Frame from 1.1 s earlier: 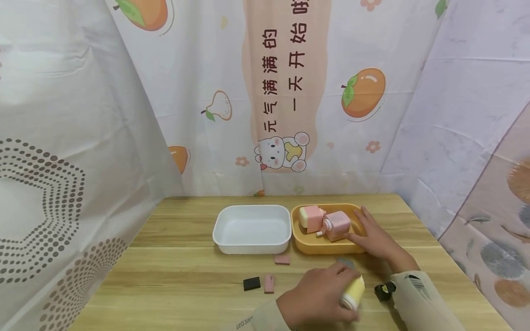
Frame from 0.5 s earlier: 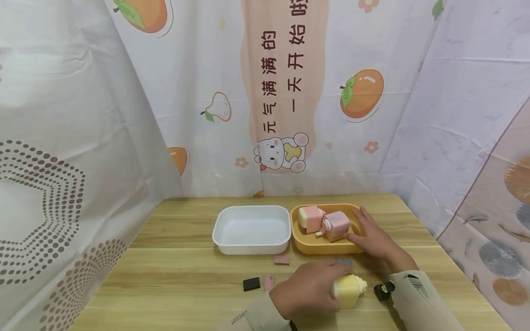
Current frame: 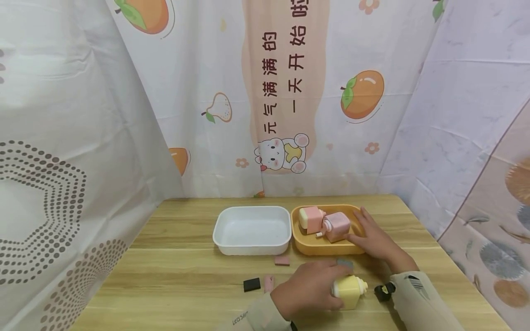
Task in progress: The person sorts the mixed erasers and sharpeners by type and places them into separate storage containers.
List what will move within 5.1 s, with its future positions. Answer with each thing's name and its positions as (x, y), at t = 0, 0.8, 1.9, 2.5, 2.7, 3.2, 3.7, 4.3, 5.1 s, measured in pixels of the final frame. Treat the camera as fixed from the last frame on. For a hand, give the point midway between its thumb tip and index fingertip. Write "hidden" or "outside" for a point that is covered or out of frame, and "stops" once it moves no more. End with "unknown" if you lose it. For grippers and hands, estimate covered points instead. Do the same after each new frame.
yellow pencil sharpener: (349, 290) (348, 289) (351, 282) (348, 267) (345, 259) (340, 246) (335, 235) (332, 225) (327, 227)
left hand: (349, 292) (347, 294) (346, 286) (345, 270) (341, 264) (336, 250) (330, 238) (327, 228) (322, 228)

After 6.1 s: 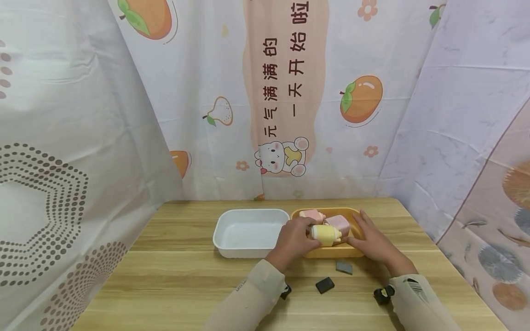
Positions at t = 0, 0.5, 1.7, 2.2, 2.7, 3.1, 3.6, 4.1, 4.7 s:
left hand: (320, 235) (320, 237) (318, 241) (308, 238) (281, 231) (250, 227) (231, 226) stops

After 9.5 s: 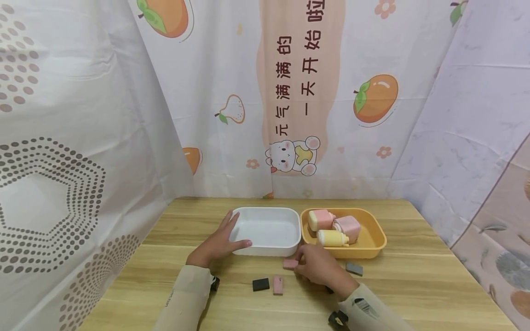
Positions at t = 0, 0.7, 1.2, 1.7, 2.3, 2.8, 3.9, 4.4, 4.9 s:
pink eraser: (291, 264) (288, 263) (287, 257) (287, 243) (284, 236) (280, 232) (269, 229) stops
right hand: (293, 271) (293, 268) (291, 260) (290, 248) (286, 239) (280, 236) (269, 231) stops

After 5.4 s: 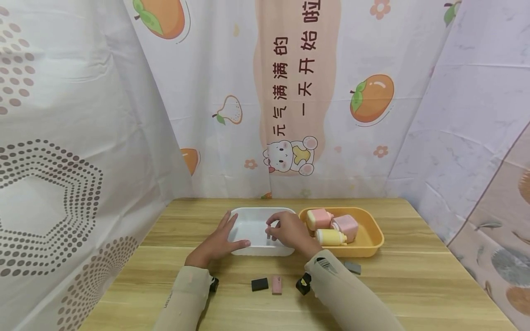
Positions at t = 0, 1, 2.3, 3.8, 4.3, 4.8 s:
right hand: (263, 231) (266, 231) (274, 247) (278, 285) (278, 292) (278, 291)

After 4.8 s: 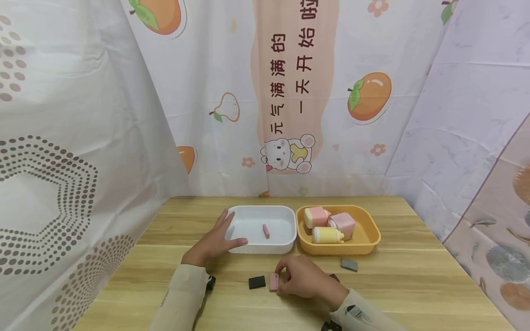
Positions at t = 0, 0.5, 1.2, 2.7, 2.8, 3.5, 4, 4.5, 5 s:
pink eraser: (273, 281) (276, 278) (275, 267) (276, 228) (276, 228) (276, 226) (276, 228) stops
right hand: (275, 289) (276, 282) (274, 271) (276, 234) stops

